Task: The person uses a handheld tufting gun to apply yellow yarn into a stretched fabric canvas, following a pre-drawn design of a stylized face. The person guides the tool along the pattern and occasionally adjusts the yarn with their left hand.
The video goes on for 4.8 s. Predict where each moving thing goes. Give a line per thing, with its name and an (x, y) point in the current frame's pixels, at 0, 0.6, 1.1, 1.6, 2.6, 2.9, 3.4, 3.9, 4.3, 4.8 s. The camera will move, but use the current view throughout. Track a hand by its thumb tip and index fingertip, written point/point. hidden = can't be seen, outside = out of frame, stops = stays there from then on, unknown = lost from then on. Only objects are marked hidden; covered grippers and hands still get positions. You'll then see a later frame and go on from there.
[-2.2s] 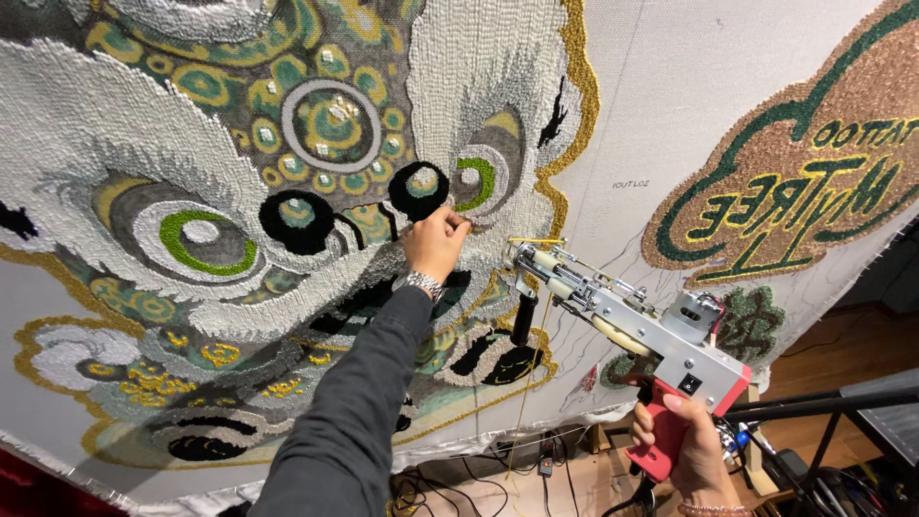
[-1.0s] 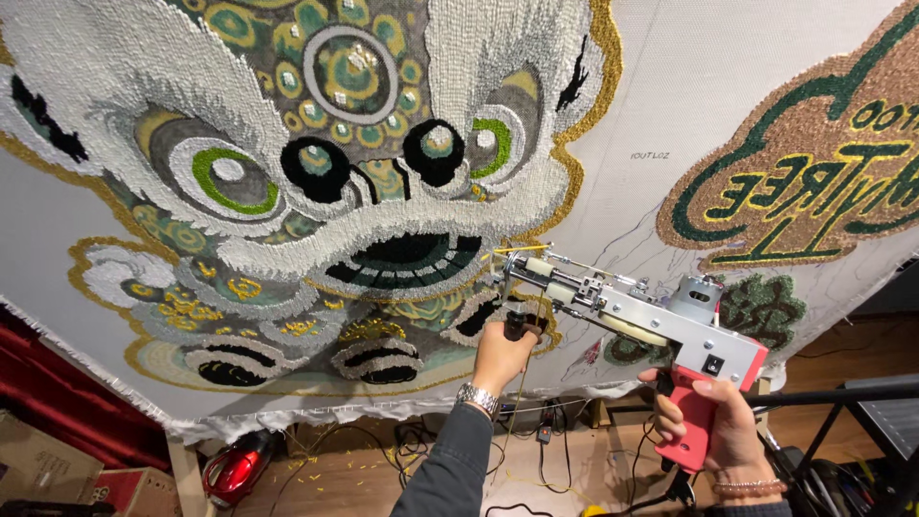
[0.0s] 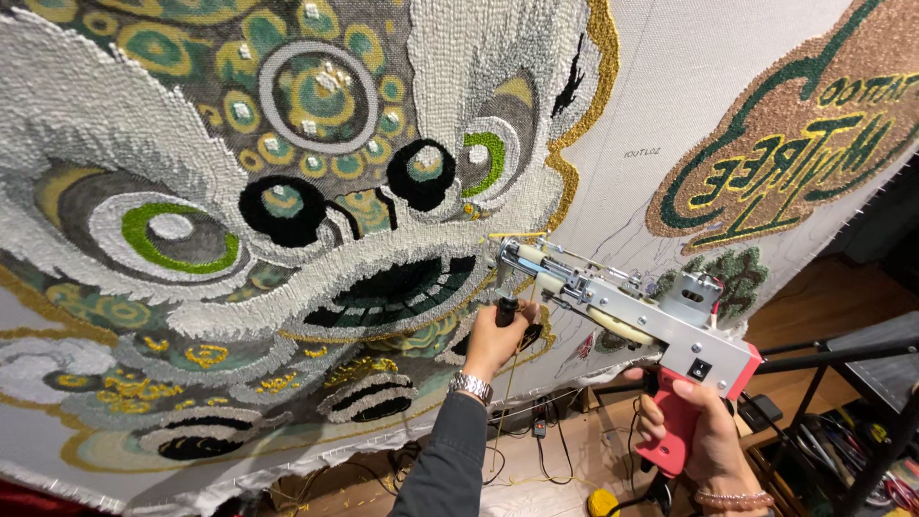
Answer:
silver tufting gun with red handle: (653, 327) (647, 312) (640, 308) (631, 300) (601, 283) (597, 282) (591, 282) (593, 283) (617, 293) (672, 313)
left hand: (530, 313)/(528, 313) (536, 294)/(531, 300) (534, 292)/(526, 300) (529, 289)/(522, 294) (512, 273)/(508, 279) (506, 258)/(505, 267) (504, 257)/(504, 265) (507, 254)/(504, 266) (526, 273)/(520, 256) (556, 293)/(554, 292)
right hand: (681, 384)/(634, 375) (663, 366)/(623, 357) (658, 363)/(618, 354) (646, 354)/(608, 346) (601, 333)/(575, 330) (590, 328)/(575, 336) (586, 328)/(571, 335) (588, 329)/(572, 334) (627, 343)/(607, 343) (698, 370)/(654, 362)

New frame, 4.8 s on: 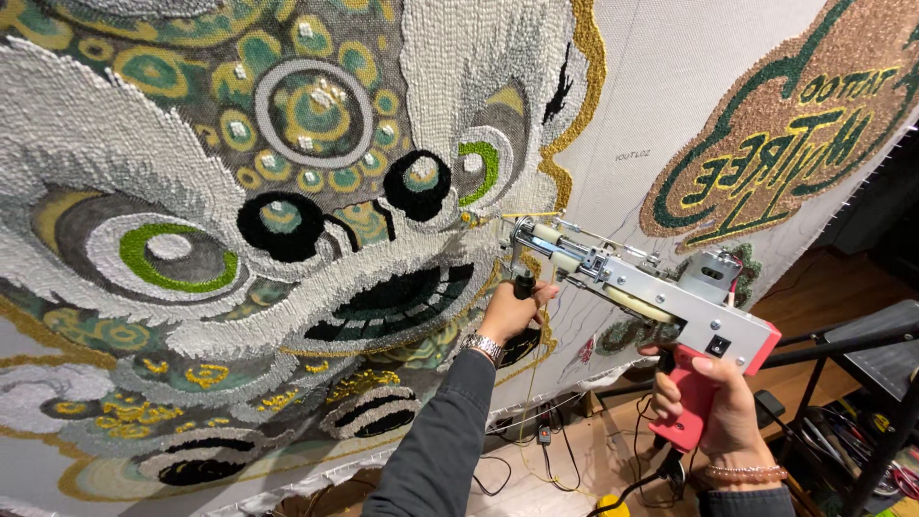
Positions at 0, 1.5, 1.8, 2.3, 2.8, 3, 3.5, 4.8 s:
silver tufting gun with red handle: (669, 304) (618, 280) (606, 279) (593, 279) (607, 279) (627, 285) (658, 301) (651, 301)
left hand: (553, 291)/(551, 290) (521, 278)/(525, 277) (518, 275)/(518, 273) (507, 261)/(508, 263) (517, 263)/(516, 252) (532, 271)/(527, 257) (546, 289)/(545, 291) (540, 301)/(538, 302)
right hand: (699, 360)/(654, 354) (632, 329)/(597, 325) (619, 324)/(589, 322) (600, 330)/(581, 333) (617, 331)/(602, 337) (643, 337)/(610, 331) (690, 356)/(639, 349) (683, 357)/(631, 351)

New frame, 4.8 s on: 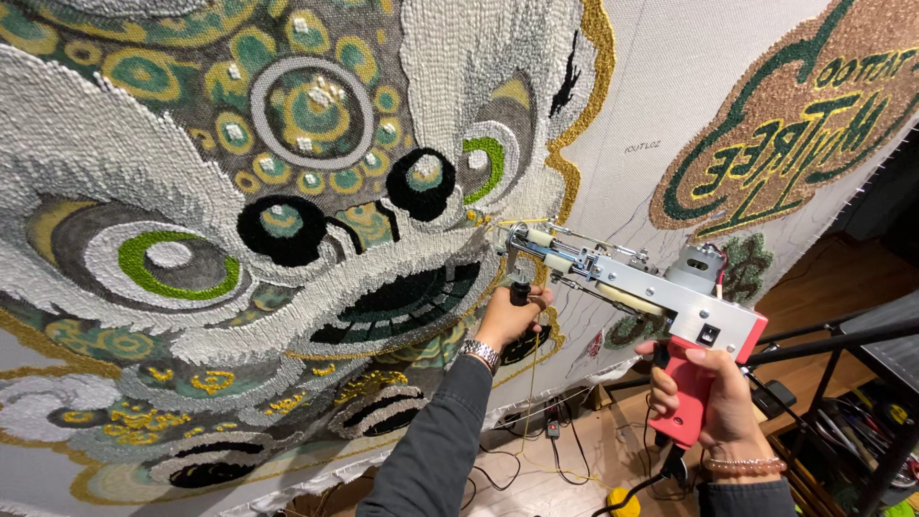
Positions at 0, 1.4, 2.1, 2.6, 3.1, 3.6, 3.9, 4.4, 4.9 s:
silver tufting gun with red handle: (663, 296) (599, 279) (607, 278) (666, 282) (682, 285) (664, 283) (662, 283) (643, 274) (590, 278)
left hand: (550, 297)/(547, 298) (499, 262)/(498, 267) (505, 260)/(502, 266) (554, 278)/(546, 264) (565, 281)/(567, 279) (544, 289)/(549, 288) (542, 290)/(547, 291) (532, 284)/(536, 280) (503, 261)/(506, 259)
right hand: (697, 352)/(643, 347) (603, 328)/(574, 332) (614, 327)/(580, 330) (701, 334)/(651, 334) (724, 339)/(660, 339) (700, 336)/(641, 337) (697, 335)/(638, 336) (668, 325)/(619, 325) (595, 328)/(573, 329)

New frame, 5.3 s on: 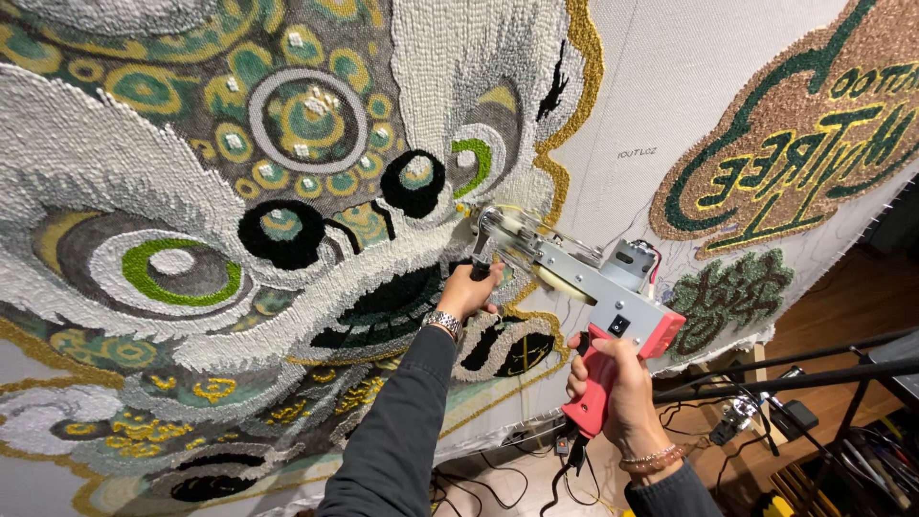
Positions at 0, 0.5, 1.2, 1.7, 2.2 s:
silver tufting gun with red handle: (597, 290) (609, 291) (698, 288) (640, 295) (487, 333)
left hand: (498, 272)/(501, 281) (508, 274)/(509, 277) (578, 284)/(578, 280) (516, 308)/(525, 308) (416, 366)/(420, 386)
right hand: (602, 341)/(574, 342) (617, 341)/(584, 340) (738, 346)/(678, 343) (732, 318)/(655, 314) (507, 295)/(500, 239)

